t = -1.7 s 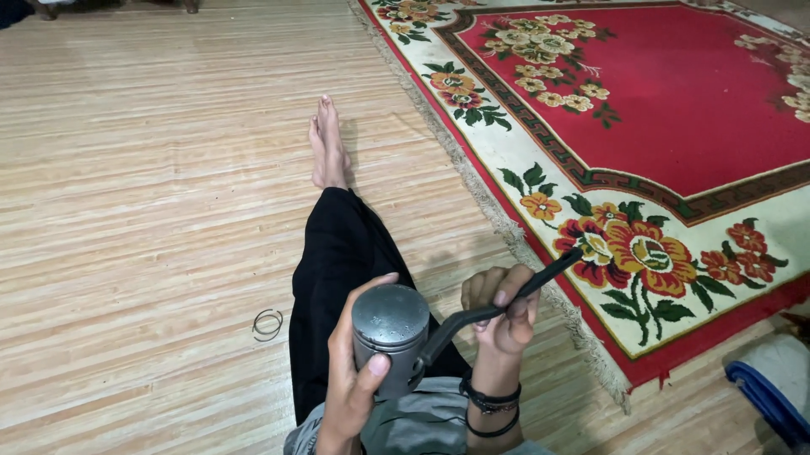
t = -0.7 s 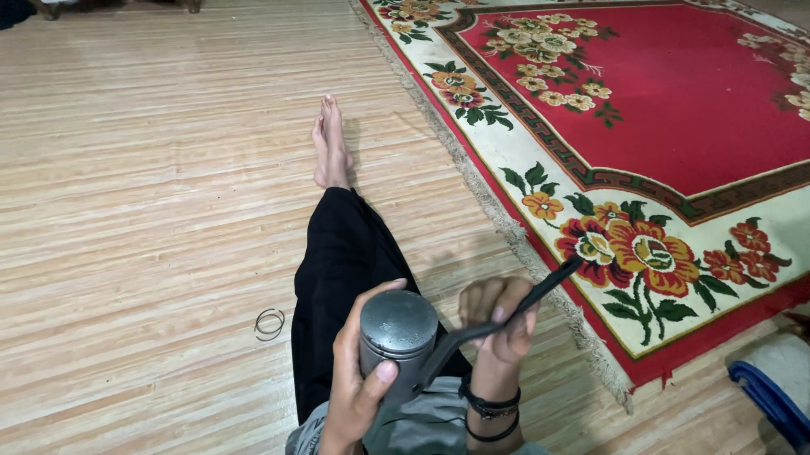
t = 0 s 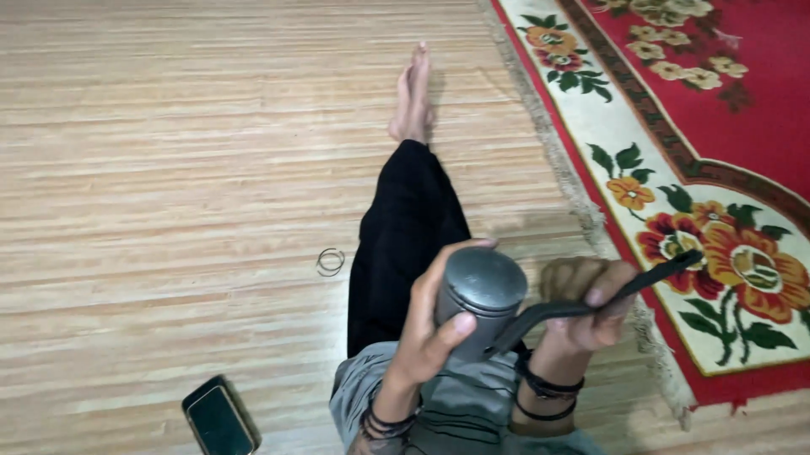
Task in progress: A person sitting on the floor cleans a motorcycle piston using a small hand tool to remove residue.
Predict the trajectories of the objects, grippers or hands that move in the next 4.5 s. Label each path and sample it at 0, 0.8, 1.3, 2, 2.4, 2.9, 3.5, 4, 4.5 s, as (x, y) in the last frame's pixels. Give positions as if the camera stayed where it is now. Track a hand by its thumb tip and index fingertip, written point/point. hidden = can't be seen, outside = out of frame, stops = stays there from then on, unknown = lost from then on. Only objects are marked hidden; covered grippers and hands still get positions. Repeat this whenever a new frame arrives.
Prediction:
gray metal piston: (480, 301) (481, 301) (474, 297) (464, 294) stops
black bent-handle brush: (592, 305) (607, 294) (592, 295) (574, 312) (576, 316) (589, 308) (564, 328) (569, 321) (581, 312)
left hand: (471, 314)/(487, 246) (475, 316)/(490, 244) (462, 306)/(482, 239) (452, 308)/(468, 234) (454, 310)/(474, 237) (451, 315)/(468, 243) (460, 317)/(472, 251) stops
right hand: (620, 305)/(595, 300) (636, 295)/(613, 291) (614, 298)/(595, 293) (586, 323)/(573, 309) (592, 326)/(570, 315) (606, 314)/(584, 306) (579, 328)/(553, 327) (589, 319)/(564, 319) (600, 310)/(576, 309)

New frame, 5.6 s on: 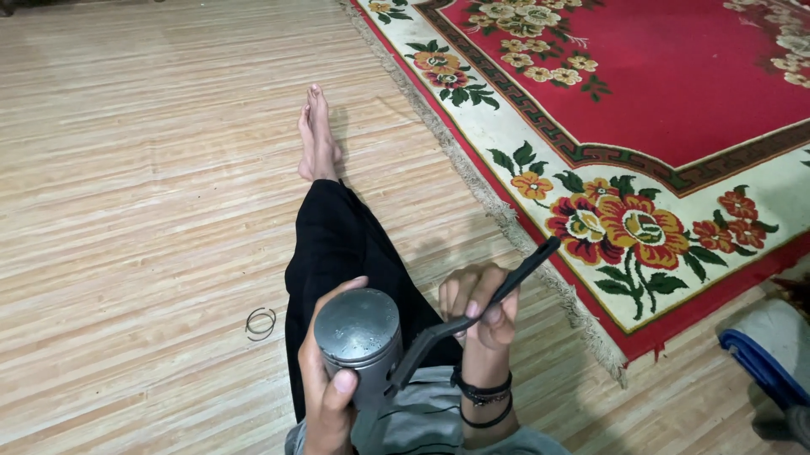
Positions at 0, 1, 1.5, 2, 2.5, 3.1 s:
black bent-handle brush: (473, 317) (475, 335) (485, 314) (486, 328) (476, 341) (485, 328)
right hand: (489, 312)/(471, 315) (488, 329)/(472, 330) (494, 310)/(481, 311) (492, 327)/(480, 326) (484, 342)/(469, 346) (505, 310)/(491, 318)

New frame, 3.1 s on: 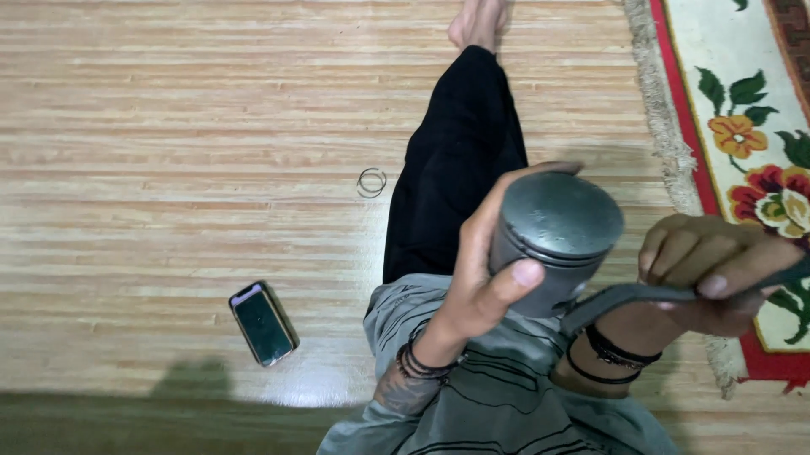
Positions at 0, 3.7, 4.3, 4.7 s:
larger black smartphone: hidden (253, 322) (260, 347) (268, 349)
left hand: (538, 267)/(562, 169) (314, 274)/(260, 272) (309, 287)/(263, 300) (407, 210)/(389, 186)

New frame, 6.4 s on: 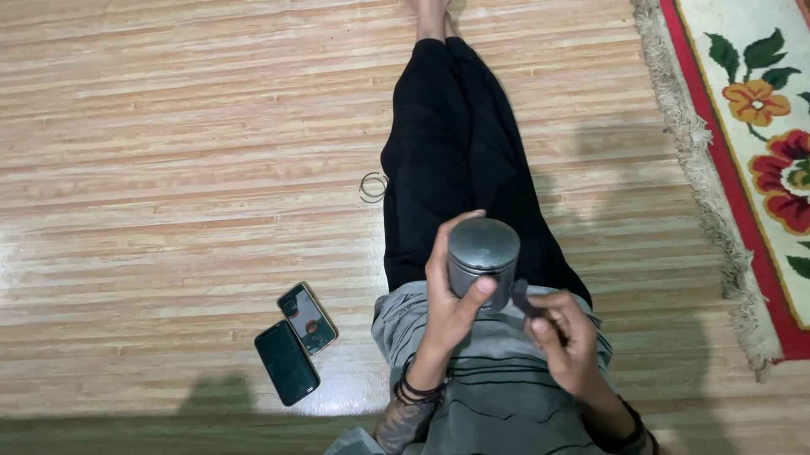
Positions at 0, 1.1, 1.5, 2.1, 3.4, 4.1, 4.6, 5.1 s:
gray metal piston: (482, 262) (473, 267) (476, 271) (465, 268) (470, 264) (468, 262) (483, 272) (485, 289)
black bent-handle brush: (538, 316) (549, 286) (556, 288) (554, 276) (546, 270) (549, 265) (564, 269) (571, 276)
left hand: (491, 280)/(479, 216) (466, 276)/(460, 211) (439, 275)/(470, 216) (445, 283)/(448, 219) (462, 276)/(452, 213) (438, 256)/(460, 210) (462, 273)/(470, 220) (509, 349)/(493, 235)
right hand: (537, 321)/(530, 309) (515, 301)/(520, 280) (542, 366)/(523, 296) (495, 337)/(517, 290) (494, 315)/(515, 287) (499, 295)/(515, 269) (504, 320)/(527, 274) (516, 334)/(538, 283)

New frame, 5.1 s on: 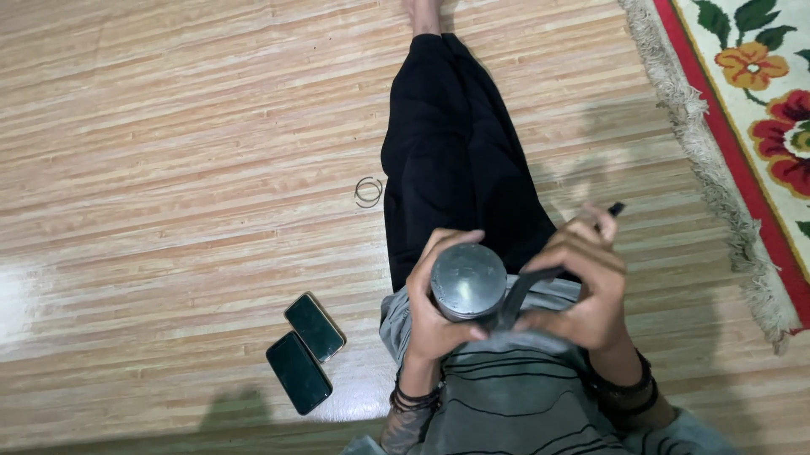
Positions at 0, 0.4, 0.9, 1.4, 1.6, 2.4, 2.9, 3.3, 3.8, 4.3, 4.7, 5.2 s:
gray metal piston: (468, 286) (467, 288) (453, 282) (447, 276) (451, 281) (457, 285) (451, 283) (447, 280) (463, 276) stops
black bent-handle brush: (554, 265) (549, 274) (532, 268) (528, 267) (522, 279) (537, 269) (535, 267) (525, 278) (533, 278) (535, 273) (538, 264) (534, 277)
left hand: (493, 344)/(474, 231) (456, 322)/(467, 246) (452, 315)/(453, 243) (449, 306)/(446, 234) (457, 308)/(452, 237) (457, 309)/(461, 242) (445, 306)/(458, 239) (432, 296)/(451, 233) (459, 289)/(464, 236) (457, 285)/(462, 237) (447, 284)/(457, 235) (463, 291)/(463, 238)
right hand: (503, 328)/(524, 276) (505, 338)/(517, 287) (491, 321)/(502, 276) (483, 318)/(500, 276) (480, 339)/(492, 292) (494, 325)/(505, 277) (487, 320)/(502, 274) (480, 333)/(492, 289) (497, 329)/(504, 291) (492, 327)/(504, 286) (492, 310)/(507, 271) (491, 332)/(505, 288)

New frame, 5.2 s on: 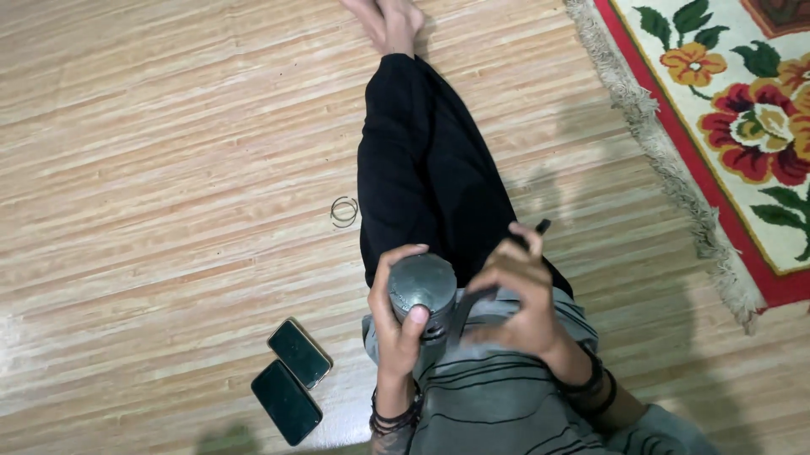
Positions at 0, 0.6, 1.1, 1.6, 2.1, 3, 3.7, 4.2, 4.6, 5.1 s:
gray metal piston: (423, 293) (422, 298) (424, 297) (427, 293) (437, 288) (432, 293) (431, 275) (448, 296) (456, 311) (466, 317)
black bent-handle brush: (496, 283) (505, 275) (496, 290) (501, 276) (501, 281) (496, 287) (517, 244) (603, 218) (579, 275) (573, 266)
left hand: (422, 306)/(424, 253) (418, 310)/(425, 253) (422, 308)/(425, 250) (433, 303)/(420, 246) (465, 302)/(427, 245) (451, 310)/(428, 255) (406, 283)/(409, 222) (446, 341)/(444, 250) (480, 367)/(460, 266) (487, 360)/(471, 276)
right hand: (459, 342)/(471, 297) (458, 337)/(473, 287) (452, 358)/(467, 304) (462, 334)/(472, 287) (467, 341)/(479, 292) (470, 345)/(477, 298) (523, 235)/(522, 228) (616, 220)/(571, 208) (561, 289)/(541, 292) (555, 282)/(540, 291)

